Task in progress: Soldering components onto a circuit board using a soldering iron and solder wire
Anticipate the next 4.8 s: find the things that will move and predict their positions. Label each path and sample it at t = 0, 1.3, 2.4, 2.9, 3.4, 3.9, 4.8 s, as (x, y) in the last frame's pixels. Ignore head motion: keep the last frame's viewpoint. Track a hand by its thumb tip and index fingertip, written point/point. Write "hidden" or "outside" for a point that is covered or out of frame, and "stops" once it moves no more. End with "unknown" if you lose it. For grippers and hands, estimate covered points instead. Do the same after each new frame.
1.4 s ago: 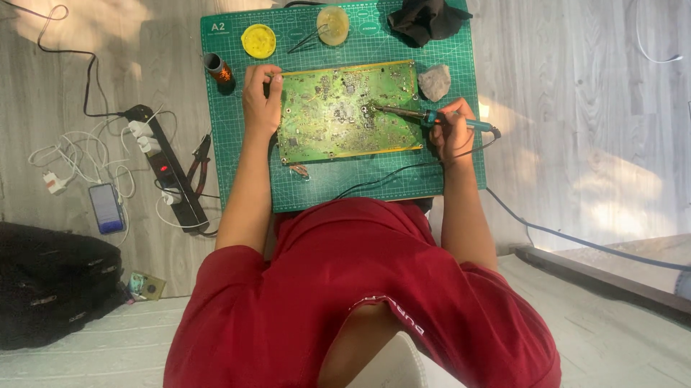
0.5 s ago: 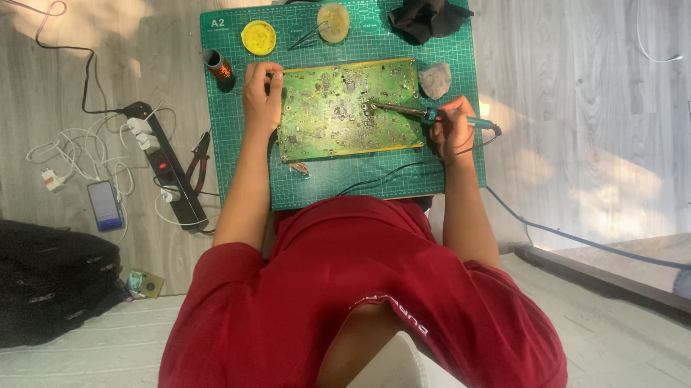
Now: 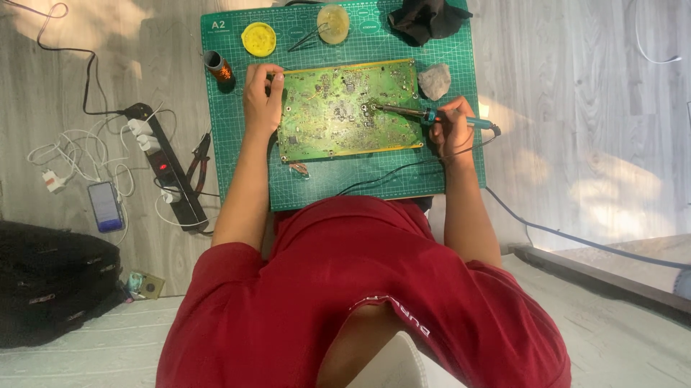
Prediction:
left hand: (281, 76)/(282, 72) (269, 70)/(266, 55) unknown

